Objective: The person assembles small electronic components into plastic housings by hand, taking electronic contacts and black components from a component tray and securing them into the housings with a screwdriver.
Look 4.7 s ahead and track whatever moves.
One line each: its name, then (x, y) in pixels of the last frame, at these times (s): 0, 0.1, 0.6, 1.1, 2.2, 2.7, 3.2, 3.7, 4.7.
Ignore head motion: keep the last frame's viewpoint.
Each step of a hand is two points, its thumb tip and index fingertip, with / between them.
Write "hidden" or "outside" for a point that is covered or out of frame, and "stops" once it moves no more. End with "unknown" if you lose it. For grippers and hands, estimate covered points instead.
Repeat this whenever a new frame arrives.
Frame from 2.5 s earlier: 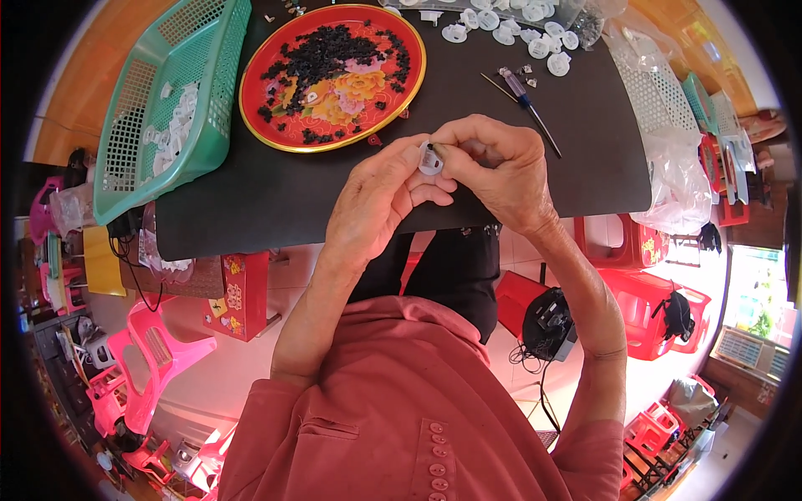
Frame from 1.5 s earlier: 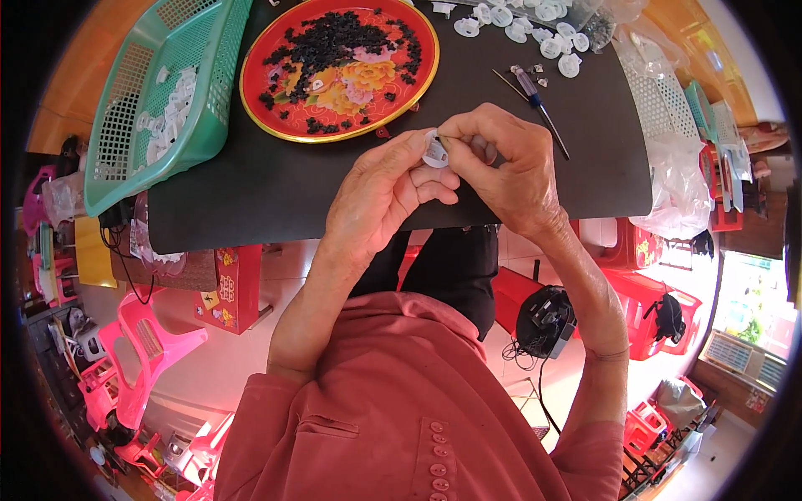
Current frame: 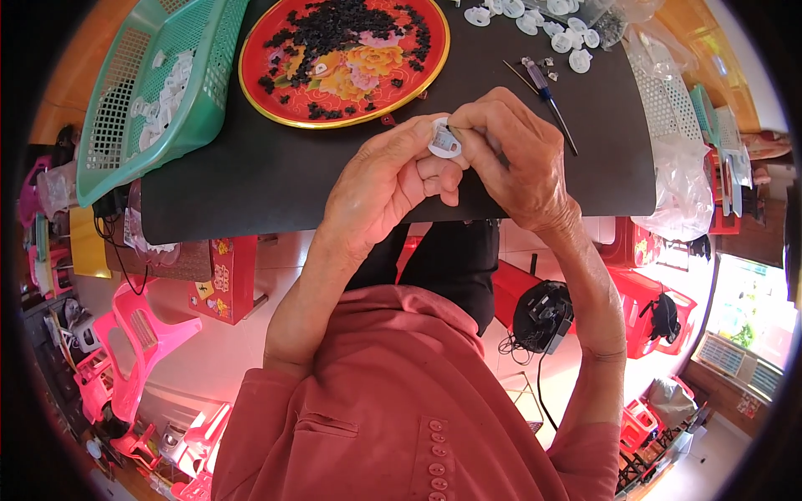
white round plastic housing with black insert: (444, 139) (444, 137) (445, 137) (446, 138) (453, 143) (454, 141) (456, 143) stops
left hand: (417, 124)/(456, 127) (418, 125)/(458, 126) (421, 123)/(457, 120) (421, 126)/(456, 121) (432, 132)/(463, 123) (432, 132)/(464, 124) (435, 131)/(465, 124) (444, 136)/(474, 132) (438, 132)/(469, 128)
right hand: (466, 136)/(468, 127) (466, 139)/(467, 128) (471, 136)/(471, 128) (472, 140)/(477, 133) (475, 142)/(484, 137) (477, 140)/(485, 134) (477, 145)/(494, 140) (486, 149)/(499, 147) (474, 140)/(480, 137)

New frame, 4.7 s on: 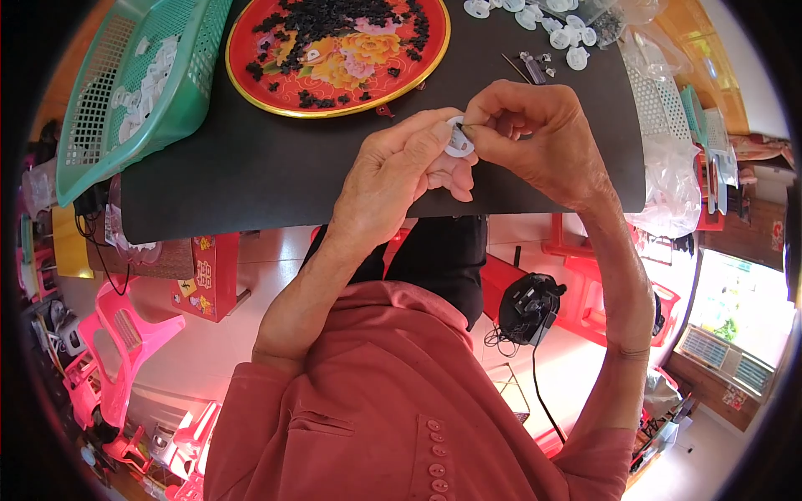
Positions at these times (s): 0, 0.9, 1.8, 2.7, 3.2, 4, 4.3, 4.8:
right hand: (474, 134)/(480, 130) (476, 127)/(478, 123) (477, 135)/(481, 132) (478, 152)/(477, 124) (468, 169)/(477, 123) (487, 143)/(477, 124) (485, 140)/(478, 117) (473, 149)/(468, 126)

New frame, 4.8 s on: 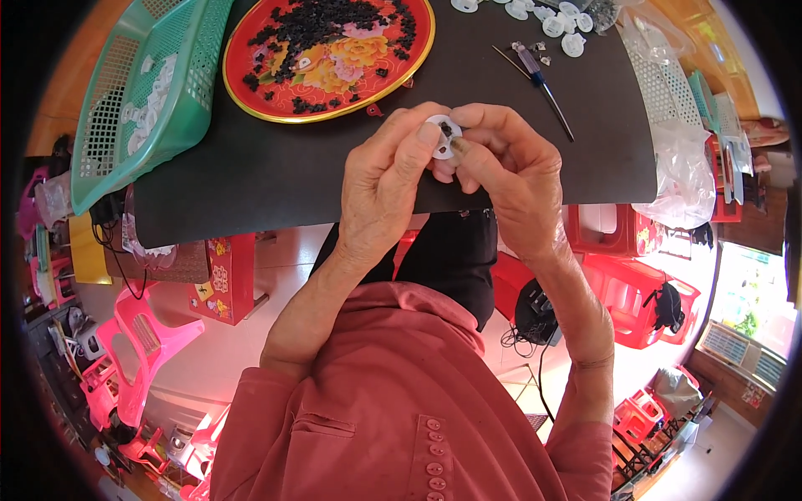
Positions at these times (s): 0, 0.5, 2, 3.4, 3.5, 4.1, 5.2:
white round plastic housing with black insert: (442, 137) (432, 147) (419, 151) (427, 159) (426, 159) (426, 160) (415, 145)
left hand: (430, 129)/(448, 116) (408, 112)/(450, 122) (403, 119)/(425, 102) (414, 122)/(431, 95) (414, 122)/(431, 95) (412, 121)/(430, 93) (397, 113)/(420, 87)
right hand: (460, 142)/(455, 120) (452, 149)/(446, 131) (432, 173)/(433, 146) (446, 172)/(456, 149) (445, 173)/(455, 149) (441, 172)/(453, 150) (457, 162)/(453, 142)

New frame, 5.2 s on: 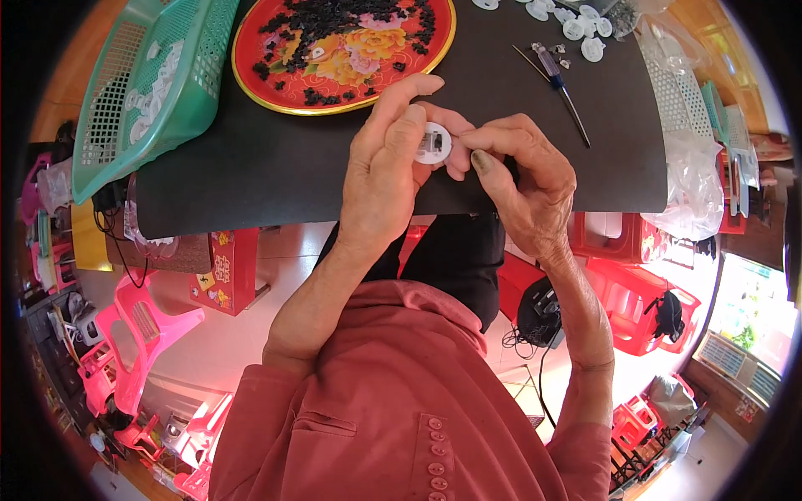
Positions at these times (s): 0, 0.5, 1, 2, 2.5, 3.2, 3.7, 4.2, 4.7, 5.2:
white round plastic housing with black insert: (432, 143) (432, 138) (434, 137) (450, 135) (438, 133) (438, 131) (438, 129) (435, 124) (435, 128) (443, 127)
left hand: (415, 109)/(439, 83) (411, 104)/(438, 85) (409, 113)/(422, 82) (431, 128)/(453, 112) (408, 118)/(446, 109) (406, 109)/(448, 115) (411, 111)/(450, 111) (404, 107)/(443, 104) (408, 108)/(450, 107) (417, 108)/(454, 107)
right hand: (474, 163)/(471, 142) (472, 163)/(471, 137) (442, 151)/(448, 117) (468, 136)/(467, 120) (460, 144)/(454, 124) (471, 141)/(461, 126) (458, 140)/(458, 124) (460, 140)/(459, 119) (452, 140)/(451, 112) (475, 129)/(463, 113)

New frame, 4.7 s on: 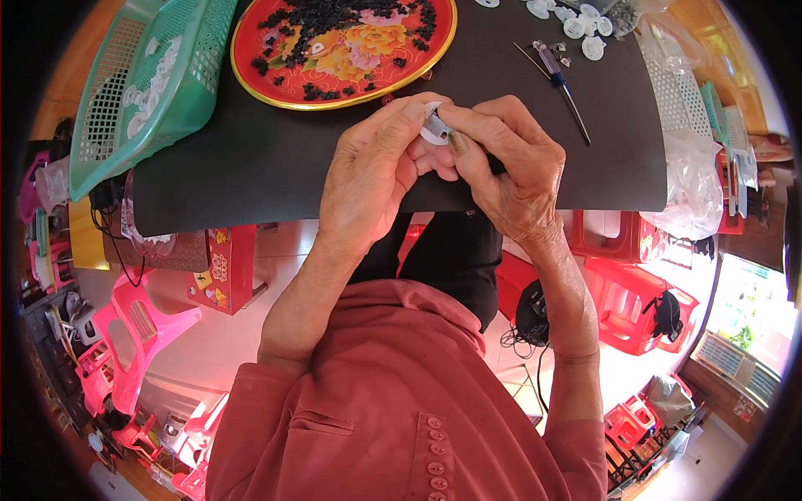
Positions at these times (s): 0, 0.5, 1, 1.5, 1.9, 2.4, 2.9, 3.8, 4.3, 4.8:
white round plastic housing with black insert: (436, 124) (444, 122) (455, 136) (357, 110) (126, 96) hidden hidden hidden hidden hidden
white round plastic housing: (487, 1) (487, 1) (487, 1) (487, 1) (487, 1) (487, 1) (488, 3) (453, 113) (455, 124) (465, 136)
left hand: (409, 104)/(451, 103) (418, 104)/(455, 103) (437, 114)/(467, 117) (318, 104)/(351, 80) (109, 99)/(114, 81) (417, 153)/(434, 136) (444, 154)/(457, 135) (432, 116)/(436, 91) (437, 120)/(438, 112) (426, 129)/(445, 133)
right hand: (453, 136)/(452, 108) (476, 126)/(464, 109) (475, 132)/(467, 117) (492, 131)/(478, 118) (489, 134)/(465, 123) (524, 53)/(511, 36) (493, 9)/outside (482, 104)/(464, 104) (479, 116)/(467, 110) (481, 126)/(469, 112)

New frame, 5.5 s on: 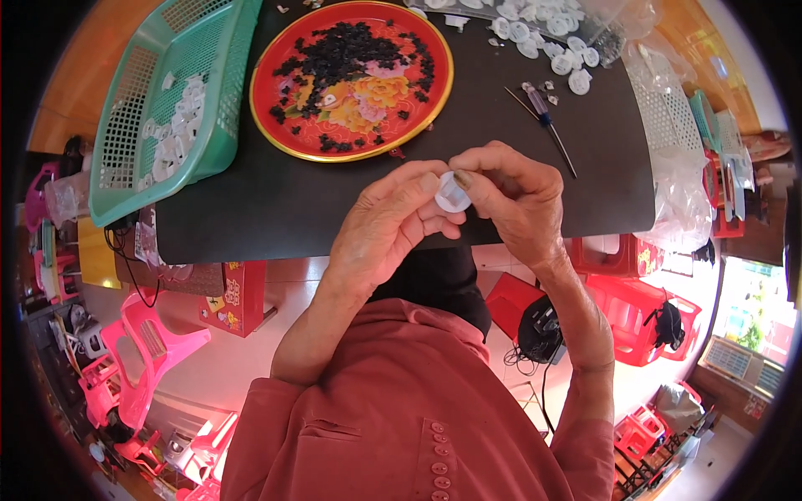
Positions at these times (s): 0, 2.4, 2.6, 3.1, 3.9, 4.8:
white round plastic housing: (452, 192) (448, 197) (444, 191) stops
small metal contact: (494, 41) hidden (484, 85) (452, 158) (438, 180) hidden
right hand: (465, 180)/(458, 170) (503, 62)/(501, 57) (493, 85)/(492, 82) (461, 165)/(452, 147) (462, 194)/(454, 190) (463, 205)/(456, 196)

